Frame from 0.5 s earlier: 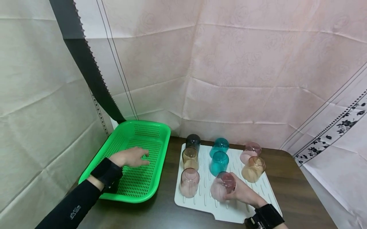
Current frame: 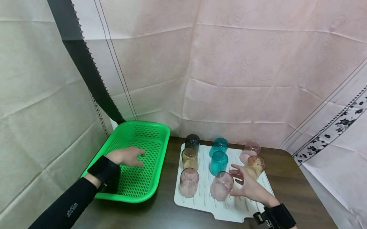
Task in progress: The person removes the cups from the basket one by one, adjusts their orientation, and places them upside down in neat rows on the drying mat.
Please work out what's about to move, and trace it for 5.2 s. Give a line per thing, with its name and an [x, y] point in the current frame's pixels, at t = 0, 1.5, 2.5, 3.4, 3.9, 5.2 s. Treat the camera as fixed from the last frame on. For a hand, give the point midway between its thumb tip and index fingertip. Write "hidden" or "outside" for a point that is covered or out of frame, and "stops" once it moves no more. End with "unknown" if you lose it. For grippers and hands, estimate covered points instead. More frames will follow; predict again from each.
dark smoky gray cup: [112, 183] [112, 179] [128, 164] [152, 149] [174, 155] [194, 164]
left hand: [144, 162] [124, 166] [138, 155] [148, 145] [166, 150] [189, 161]
right hand: [229, 179] [241, 178] [240, 179] [238, 174] [225, 169] [197, 166]

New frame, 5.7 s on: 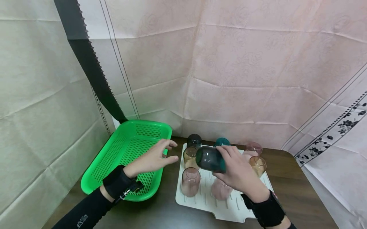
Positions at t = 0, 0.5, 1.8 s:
dark smoky gray cup: [212, 160] [241, 161] [261, 190]
left hand: [177, 152] [160, 148] [158, 156]
right hand: [214, 161] [239, 164] [260, 189]

